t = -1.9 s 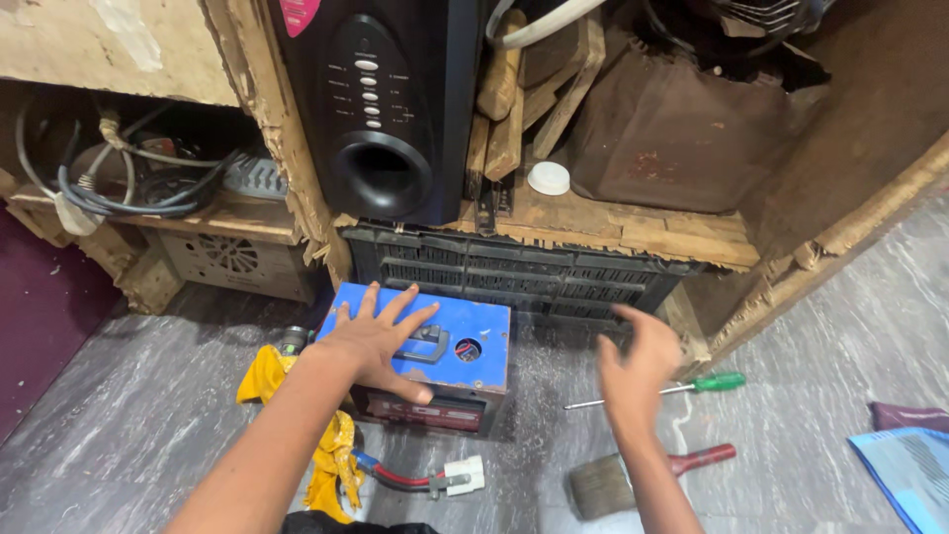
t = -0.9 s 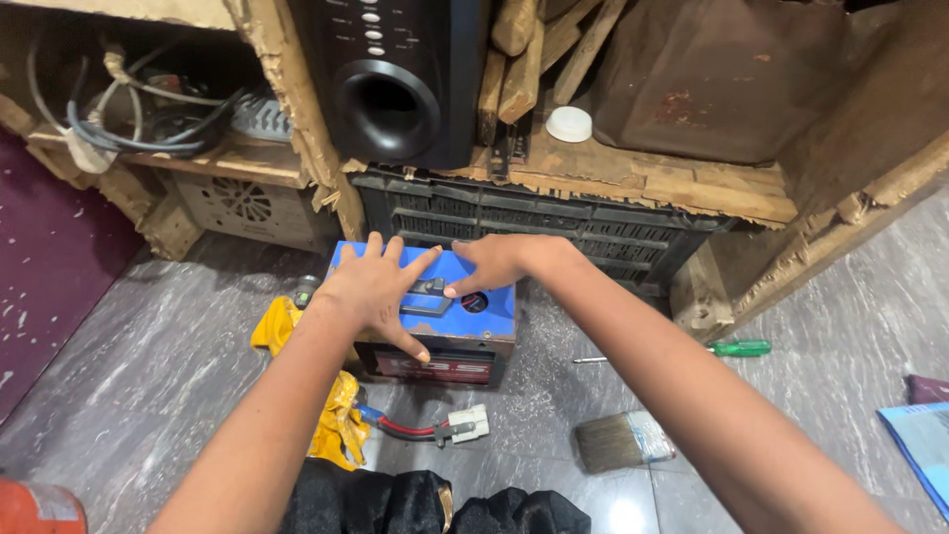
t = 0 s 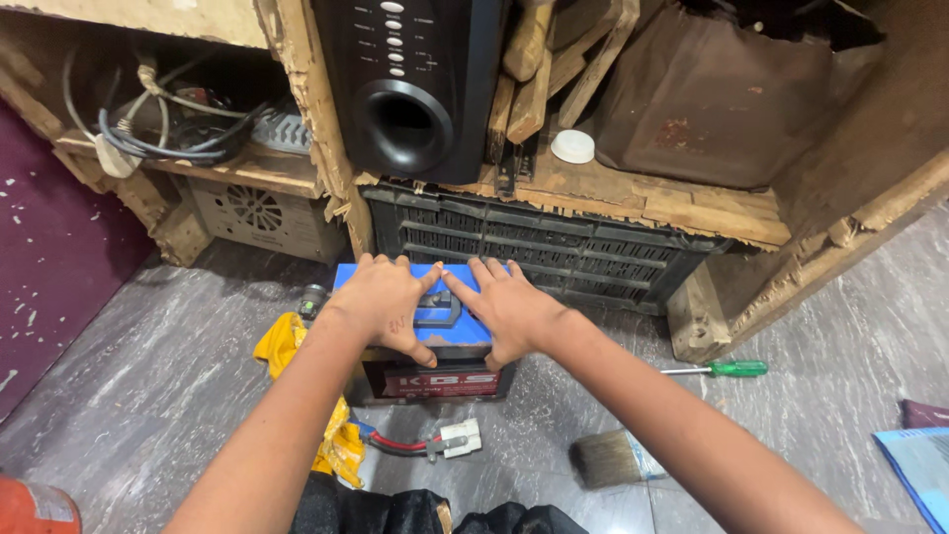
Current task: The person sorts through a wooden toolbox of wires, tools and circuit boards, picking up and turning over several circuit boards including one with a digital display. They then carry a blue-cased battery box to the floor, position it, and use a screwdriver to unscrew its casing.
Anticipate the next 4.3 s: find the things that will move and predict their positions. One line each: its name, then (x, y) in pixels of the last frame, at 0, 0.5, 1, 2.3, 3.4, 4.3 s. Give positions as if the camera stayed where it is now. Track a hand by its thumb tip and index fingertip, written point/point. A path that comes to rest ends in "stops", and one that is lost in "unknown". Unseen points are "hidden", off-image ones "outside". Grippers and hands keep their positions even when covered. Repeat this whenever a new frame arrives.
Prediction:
blue-topped battery box: (430, 329) (459, 370) (456, 367) (465, 360) (463, 358) (472, 361)
red cable with white connector: (420, 445) (420, 445) (420, 445) (418, 480) (171, 453) (171, 453)
left hand: (446, 385)/(457, 251) (476, 379)/(476, 289) (486, 364)/(473, 297) (481, 354)/(477, 283) (478, 355)/(475, 283) (481, 365)/(478, 289)
right hand: (486, 378)/(423, 257) (520, 381)/(444, 278) (495, 360)/(440, 268) (367, 522)/(365, 427) outside outside

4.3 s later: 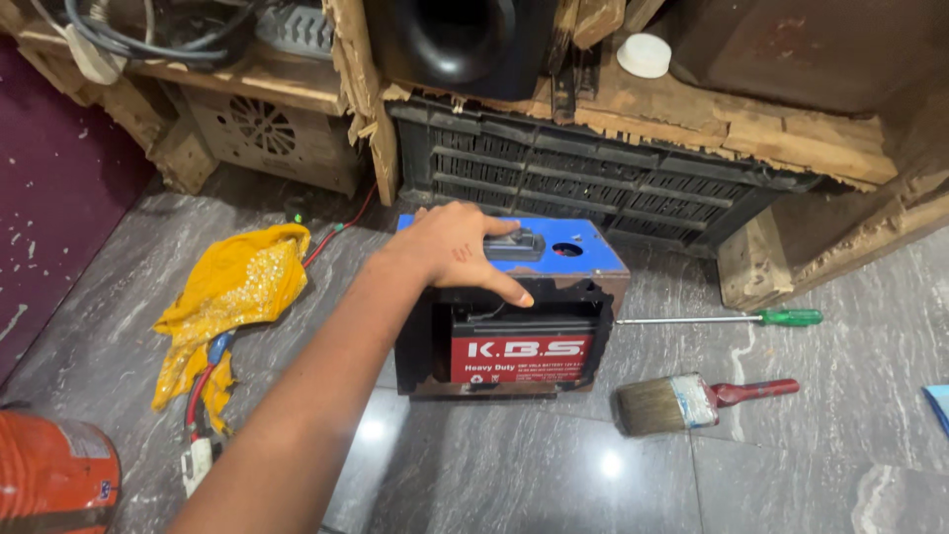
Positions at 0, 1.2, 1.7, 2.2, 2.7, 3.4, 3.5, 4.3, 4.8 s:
blue-topped battery box: (509, 304) (498, 293) (501, 269) (497, 265) (497, 273) (498, 295) (498, 296) stops
left hand: (520, 310)/(512, 226) (545, 252)/(511, 190) (548, 231)/(504, 177) (542, 199)/(519, 160) (526, 204)/(517, 174) (515, 244)/(508, 211) (515, 245)/(511, 211) (530, 235)/(489, 210) (528, 247)/(493, 211)
right hand: (423, 528)/(408, 500) (471, 329)/(473, 265) (446, 321)/(446, 216) (437, 315)/(447, 207) (440, 264)/(465, 222) (644, 251)/(635, 240) (631, 253)/(620, 247) (470, 305)/(472, 286) (446, 349)/(468, 274)

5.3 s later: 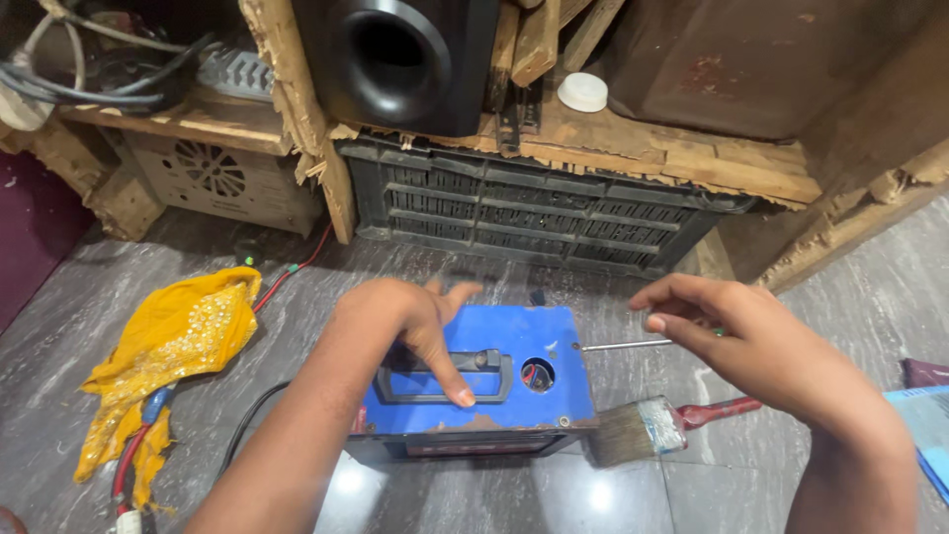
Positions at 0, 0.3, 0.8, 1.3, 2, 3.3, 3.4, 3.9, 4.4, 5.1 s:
blue-topped battery box: (467, 381) (467, 379) (451, 394) stops
long green-handled screwdriver: (675, 343) (675, 343) (688, 368) (781, 237) (567, 209) (649, 260) (636, 243) (718, 251) (638, 357) (569, 493)
left hand: (462, 419)/(477, 280) (484, 412)/(495, 281) (531, 332)/(494, 292) (536, 317)/(507, 288) (536, 385)/(579, 344) (550, 437)/(542, 355) (543, 438)/(539, 358) (541, 467)/(563, 380) (600, 446)/(611, 406) (532, 434)/(562, 431)
right hand: (642, 326)/(631, 312) (616, 301)/(624, 271) (652, 335)/(723, 318) (737, 241)/(800, 192) (539, 225)/(552, 129) (584, 272)/(591, 200) (581, 278)/(583, 209) (612, 286)/(622, 219) (572, 354)/(572, 287) (525, 238)/(511, 280)

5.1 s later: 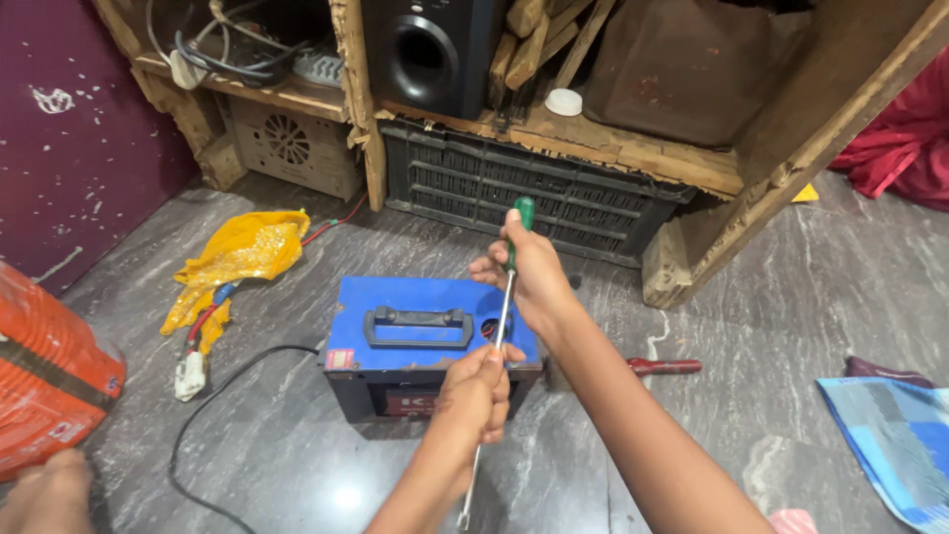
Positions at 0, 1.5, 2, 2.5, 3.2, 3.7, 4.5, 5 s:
long green-handled screwdriver: (500, 335) (424, 282) (412, 282) (410, 284) (409, 284) (411, 303) (408, 288) (360, 253)
left hand: (497, 349)/(522, 354) (353, 231)/(353, 225) (351, 217)/(368, 225) (357, 218)/(368, 225) (380, 182)/(387, 166) (364, 205)/(378, 220) (357, 193)/(383, 208) (312, 194)/(346, 208)
right hand: (504, 192)/(492, 225) (504, 275)/(550, 261) (479, 283)/(524, 270) (477, 298)/(527, 295) (451, 348)/(466, 341) (482, 352)/(468, 385) (464, 332)/(457, 360) (457, 347)/(475, 331)

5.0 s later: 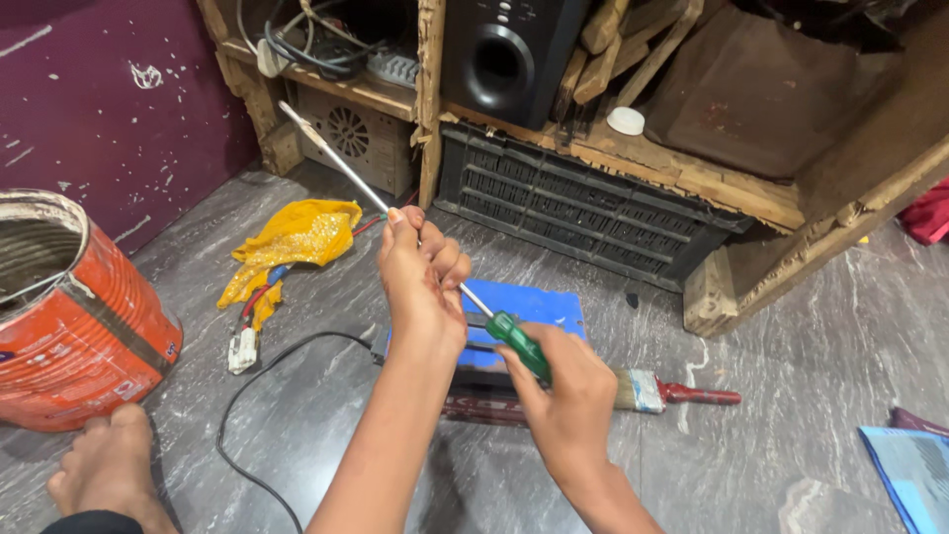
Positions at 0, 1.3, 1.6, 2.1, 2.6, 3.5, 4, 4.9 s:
long green-handled screwdriver: (423, 249) (422, 282) (408, 246) (425, 217) (519, 291) (621, 211) (628, 210) (647, 198)
left hand: (385, 188)/(416, 205) (383, 215)/(401, 234) (385, 210)/(410, 234) (408, 200)/(432, 234) (459, 261)/(489, 282) (602, 274)/(612, 305) (608, 277)/(617, 308) (644, 271)/(657, 273)
right hand: (504, 352)/(524, 338) (510, 419)/(493, 409) (502, 402)/(489, 396) (511, 386)/(494, 402) (607, 345)/(605, 334) unknown

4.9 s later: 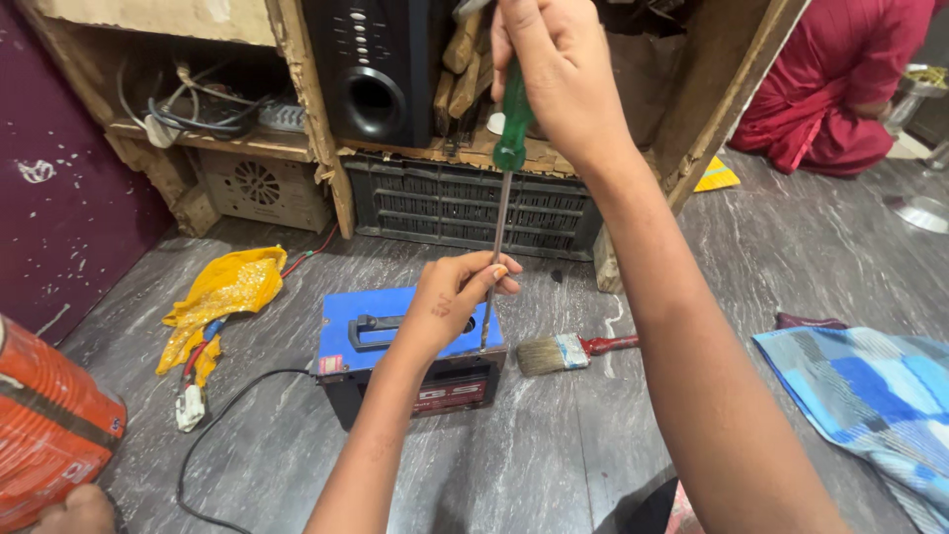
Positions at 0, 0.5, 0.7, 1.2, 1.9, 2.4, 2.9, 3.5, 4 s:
long green-handled screwdriver: (506, 187) (518, 193) (514, 190) (487, 188) (485, 210) (477, 199) (497, 203) (515, 199) (495, 287)
left hand: (522, 246)/(537, 246) (534, 262)/(537, 265) (527, 263)/(534, 259) (525, 260)/(525, 249) (527, 258)/(515, 237) (517, 266)/(492, 258) (522, 270)/(520, 250) (522, 280)/(501, 285) (515, 343)/(500, 341)
right hand: outside/(499, 50) outside/(548, 79) outside/(527, 64) outside/(505, 28) outside/(460, 84) outside/(453, 16) outside/(499, 78) outside/(535, 64) (475, 135)/(464, 181)

